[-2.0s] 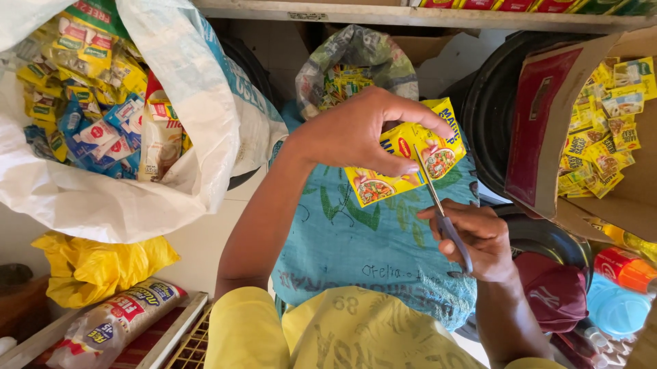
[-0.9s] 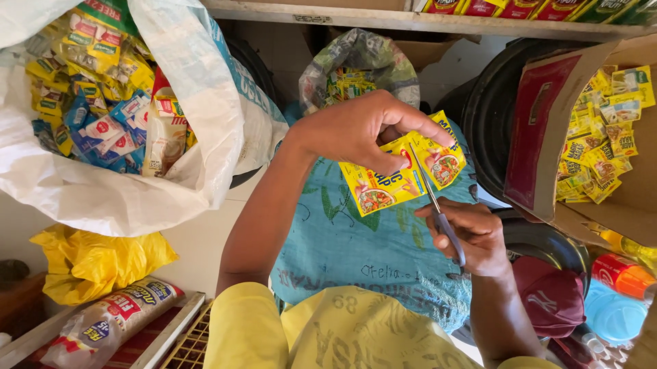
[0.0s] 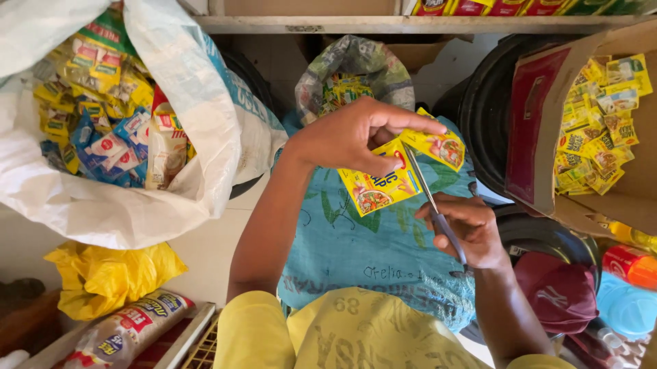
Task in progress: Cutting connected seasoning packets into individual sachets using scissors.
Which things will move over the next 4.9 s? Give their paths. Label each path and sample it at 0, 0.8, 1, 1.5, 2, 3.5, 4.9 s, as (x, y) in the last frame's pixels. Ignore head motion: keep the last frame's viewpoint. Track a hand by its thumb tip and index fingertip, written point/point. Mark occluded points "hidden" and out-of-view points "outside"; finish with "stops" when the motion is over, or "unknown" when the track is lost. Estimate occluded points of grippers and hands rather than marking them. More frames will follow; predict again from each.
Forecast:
purple-handled scissors: (434, 212) (572, 194) (591, 199) outside (529, 184) (426, 237) (427, 229)
strip of yellow Magic Sarap packets: (436, 146) (563, 129) (592, 121) (554, 122) (488, 189) (385, 161) (390, 152)
yellow Magic Sarap sachet: (380, 182) (542, 184) (569, 191) hidden hidden hidden hidden
left hand: (401, 169)/(437, 131) (547, 173)/(565, 128) (579, 165)/(604, 130) (534, 132)/(551, 121) (471, 213)/(471, 155) (378, 163)/(395, 150) (382, 162)/(397, 142)
right hand: (434, 240)/(423, 218) (527, 192)/(546, 187) (551, 191)/(577, 185) (638, 211)/outside (494, 192)/(509, 177) (430, 274)/(415, 244) (429, 263)/(413, 237)

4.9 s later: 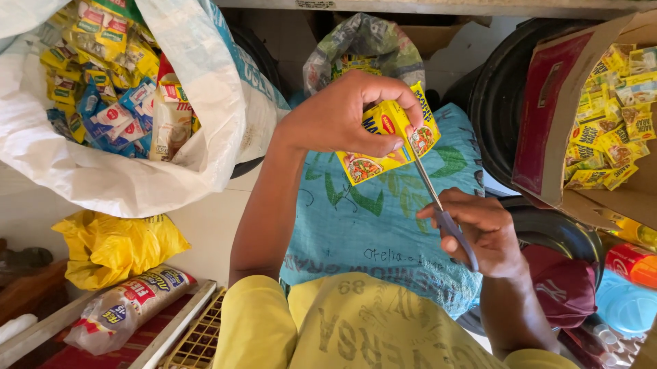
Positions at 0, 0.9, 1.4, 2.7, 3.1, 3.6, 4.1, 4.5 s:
purple-handled scissors: (439, 208) (435, 199) (421, 194) (392, 174) (391, 196) (403, 199) (395, 205) (393, 203)
strip of yellow Magic Sarap packets: (409, 128) (406, 128) (393, 139) (405, 109) (397, 117) (406, 128) (394, 130) (389, 132)
yellow Magic Sarap sachet: (368, 154) (366, 149) (366, 153) (347, 119) (340, 138) (340, 142) (334, 151) (330, 153)
left hand: (400, 138)/(416, 119) (387, 141)/(408, 122) (393, 136)/(402, 125) (358, 115)/(385, 93) (340, 87)/(368, 114) (346, 109)/(361, 119) (338, 110)/(363, 120) (337, 116)/(369, 124)
right hand: (439, 240)/(425, 215) (437, 234)/(421, 207) (418, 216)/(413, 203) (381, 203)/(380, 176) (381, 224)/(378, 196) (400, 228)/(390, 201) (394, 231)/(383, 207) (385, 230)/(380, 206)

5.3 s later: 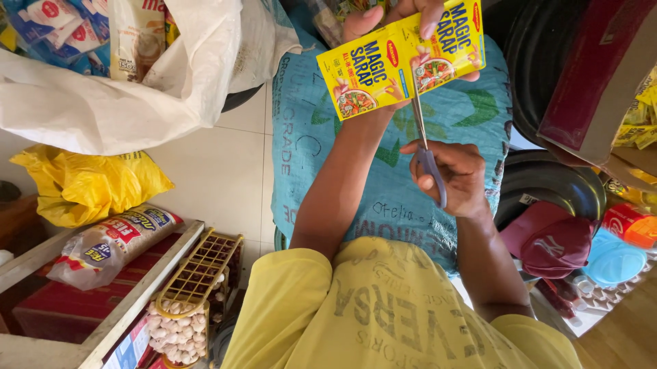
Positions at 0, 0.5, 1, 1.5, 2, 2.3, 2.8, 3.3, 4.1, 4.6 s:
purple-handled scissors: (424, 147) (421, 145) (420, 144) (420, 146) (424, 140) (422, 142) (425, 139) (442, 154) (566, 132) outside
strip of yellow Magic Sarap packets: (447, 46) (442, 45) (439, 43) (446, 53) (452, 59) (454, 59) (461, 66) (470, 52) (581, 66) outside
yellow Magic Sarap sachet: (363, 74) (359, 74) (357, 73) (361, 85) (368, 93) (367, 93) (373, 98) (407, 104) (501, 158) (619, 146)
left hand: (377, 10)/(421, 32) (371, 9)/(415, 23) (369, 10)/(410, 26) (373, 20)/(419, 43) (382, 32)/(431, 50) (381, 34)/(430, 52) (390, 44)/(436, 59) (412, 33)/(449, 48) (570, 96)/(564, 87) outside
right hand: (415, 179)/(407, 153) (413, 177)/(405, 151) (406, 174)/(404, 152) (408, 179)/(403, 150) (413, 173)/(406, 145) (408, 172)/(405, 149) (409, 168)/(405, 144) (422, 177)/(430, 156) (520, 138)/(526, 132) (654, 133)/outside

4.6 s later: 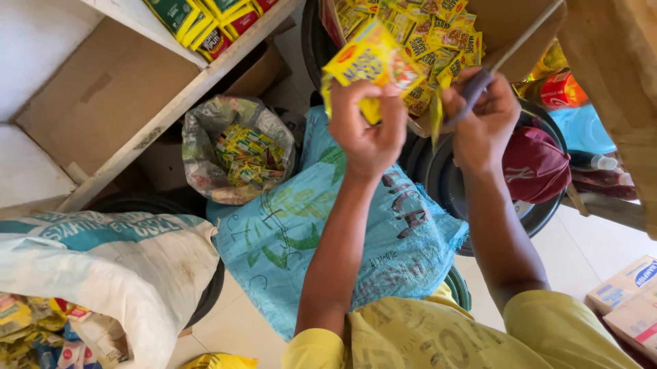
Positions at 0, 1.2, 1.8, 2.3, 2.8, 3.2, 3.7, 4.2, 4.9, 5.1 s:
purple-handled scissors: (491, 72) (327, 177) (329, 264) (324, 258) (321, 258) (320, 259) (320, 259) (316, 263) stops
strip of yellow Magic Sarap packets: (370, 68) (289, 187) (227, 209) (223, 244) (227, 246) (227, 247) (226, 248) (228, 246) stops
yellow Magic Sarap sachet: hidden (281, 234) (214, 265) (209, 291) (212, 294) (213, 293) (213, 295) (215, 293) stops
left hand: (389, 87)/(383, 92) (286, 201)/(286, 175) (179, 233)/(203, 223) (181, 263)/(208, 245) (189, 265)/(214, 243) (192, 265)/(217, 243) (194, 267)/(215, 247) (197, 264)/(215, 247) (197, 265)/(214, 247) (201, 263)/(219, 246)
right hand: (442, 93)/(465, 78) (303, 216)/(309, 190) (341, 295)/(321, 268) (336, 287)/(321, 266) (337, 287)/(318, 267) (334, 290)/(318, 268) (332, 289)/(319, 269) (328, 293)/(316, 270) stops

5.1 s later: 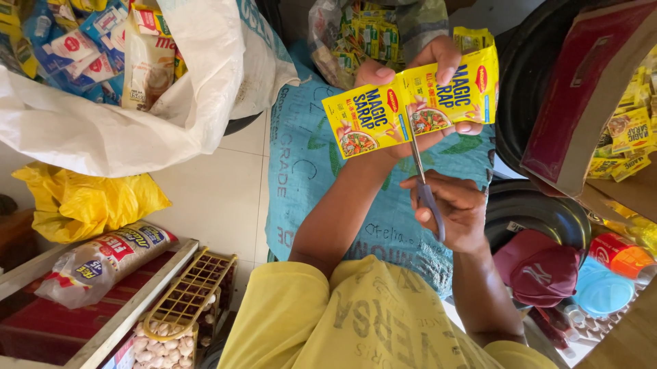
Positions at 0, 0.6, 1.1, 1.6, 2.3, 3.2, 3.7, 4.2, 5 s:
purple-handled scissors: (423, 181) (425, 170) (429, 164) (430, 158) (449, 175) outside (541, 134) (544, 140) (398, 203)
strip of yellow Magic Sarap packets: (452, 92) (458, 95) (465, 94) (467, 98) (456, 74) (647, 30) (547, 95) (444, 119) (405, 83)
yellow Magic Sarap sachet: (366, 117) (374, 120) (382, 121) (385, 124) (378, 118) (633, 173) hidden hidden hidden
left hand: (388, 75)/(437, 79) (398, 80)/(448, 82) (411, 80)/(457, 85) (417, 81)/(463, 86) (400, 67)/(444, 63) outside (526, 119)/(529, 116) (418, 88)/(466, 66) (338, 29)/(388, 61)
right hand: (413, 215)/(404, 187) (411, 204)/(406, 179) (417, 196)/(408, 172) (417, 190)/(410, 166) (421, 206)/(430, 181) outside (512, 136)/(516, 127) (482, 143)/(504, 133) (379, 239)/(382, 204)

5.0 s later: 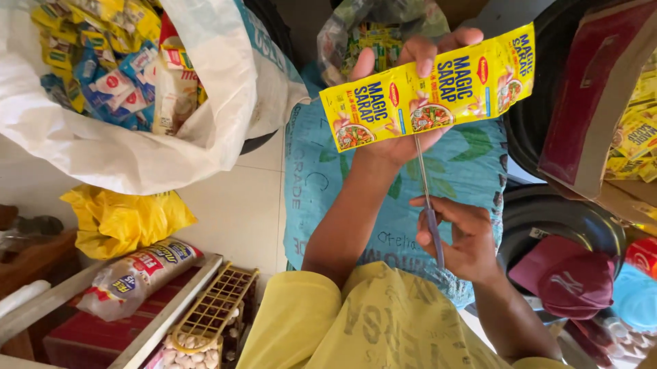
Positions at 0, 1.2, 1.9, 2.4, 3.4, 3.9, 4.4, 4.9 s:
purple-handled scissors: (428, 202) (428, 189) stops
strip of yellow Magic Sarap packets: (431, 94) (425, 97) (425, 99) (423, 98) (427, 101) (427, 103) stops
left hand: (370, 54)/(415, 77) (379, 58)/(423, 80) (382, 59)/(426, 80) (380, 61)/(423, 80) (376, 59)/(418, 88) (377, 63)/(418, 91) stops
right hand: (413, 236)/(414, 204) (415, 217)/(413, 190) (416, 218)/(412, 190) (416, 214)/(412, 190) (419, 217)/(412, 190) (419, 219)/(411, 194) stops

